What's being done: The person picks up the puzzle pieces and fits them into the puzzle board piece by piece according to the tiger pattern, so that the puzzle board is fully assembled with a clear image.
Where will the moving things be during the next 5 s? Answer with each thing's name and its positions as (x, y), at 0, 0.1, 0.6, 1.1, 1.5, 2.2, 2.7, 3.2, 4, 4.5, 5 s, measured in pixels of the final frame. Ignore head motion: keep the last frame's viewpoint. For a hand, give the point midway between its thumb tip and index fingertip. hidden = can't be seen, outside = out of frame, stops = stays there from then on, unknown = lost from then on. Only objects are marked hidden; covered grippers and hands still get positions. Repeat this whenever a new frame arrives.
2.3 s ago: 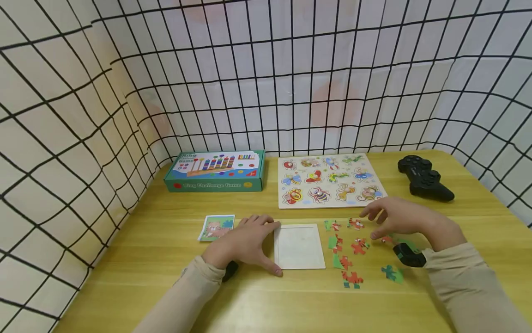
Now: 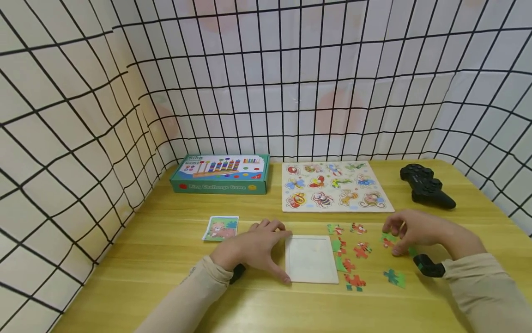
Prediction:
green and orange corner puzzle piece: (389, 240) (389, 240) (389, 244) (376, 233) (346, 229) (307, 246) (297, 245) stops
right hand: (390, 242) (391, 243) (389, 244) (375, 234) (347, 231) (311, 246) (303, 246) (301, 247) (314, 237) (334, 224) (351, 222)

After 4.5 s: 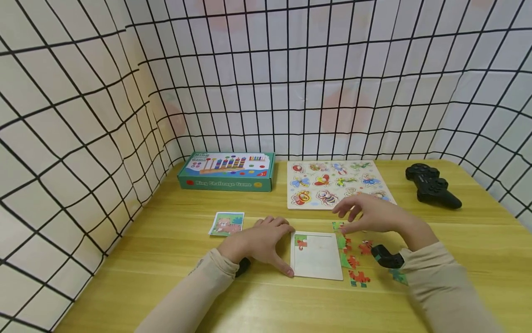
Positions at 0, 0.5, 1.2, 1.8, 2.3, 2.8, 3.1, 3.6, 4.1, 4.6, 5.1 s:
green and orange edge puzzle piece: (414, 250) (414, 250) (414, 250) (414, 250) (414, 250) (414, 250) (414, 250) (413, 248) (411, 250) (404, 239) (387, 222)
right hand: (338, 221) (356, 219) (359, 233) (364, 247) (367, 249) (379, 256) (405, 253) (412, 249) (413, 249) (403, 239) (383, 223)

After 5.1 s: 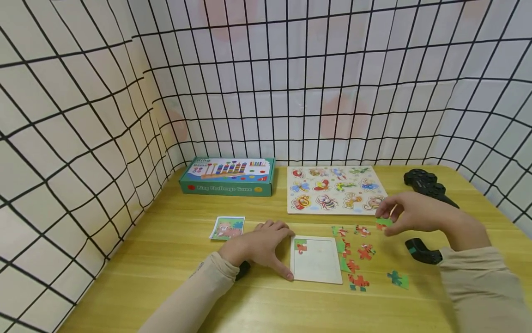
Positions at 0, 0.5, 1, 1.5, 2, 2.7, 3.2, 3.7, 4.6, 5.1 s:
green and orange edge puzzle piece: (384, 224) (370, 222) (345, 226) (322, 239) (314, 245) stops
right hand: (382, 226) (369, 224) (343, 228) (320, 241) (315, 246) (312, 248) (313, 248) (313, 245) (351, 226) (361, 230)

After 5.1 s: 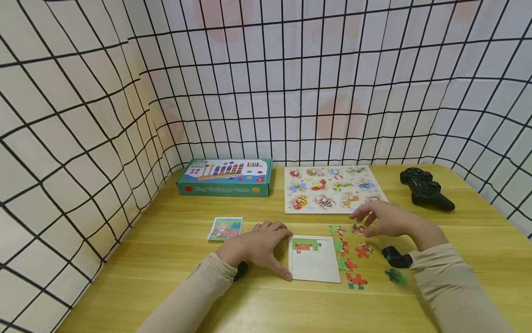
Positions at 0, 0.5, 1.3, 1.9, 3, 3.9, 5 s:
teal and green corner puzzle piece: (395, 276) (395, 276) (395, 276) (393, 275) (360, 239) (346, 229) (324, 244)
right hand: (358, 228) (363, 241) (366, 253) (395, 271) (359, 245) (344, 229) (327, 240)

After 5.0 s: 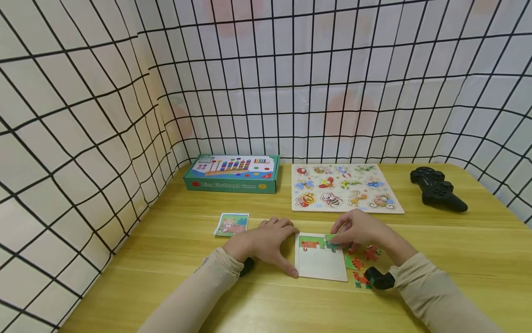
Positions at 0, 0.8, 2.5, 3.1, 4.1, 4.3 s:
right hand: (334, 239) (333, 245) (365, 231) (370, 235) stops

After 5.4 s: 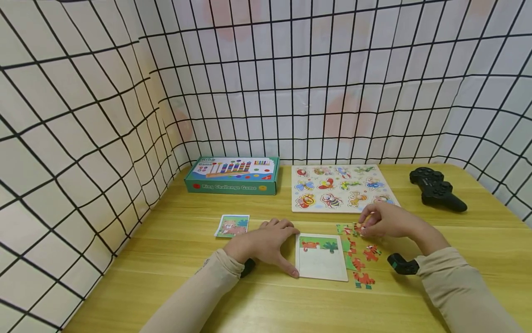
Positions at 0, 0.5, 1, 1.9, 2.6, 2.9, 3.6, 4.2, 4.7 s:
orange and white tiger face puzzle piece: (360, 228) (343, 232) (320, 250) (307, 253) stops
right hand: (362, 229) (346, 231) (326, 247) (310, 253) (311, 256) (312, 257) (339, 235) (362, 234) (371, 244)

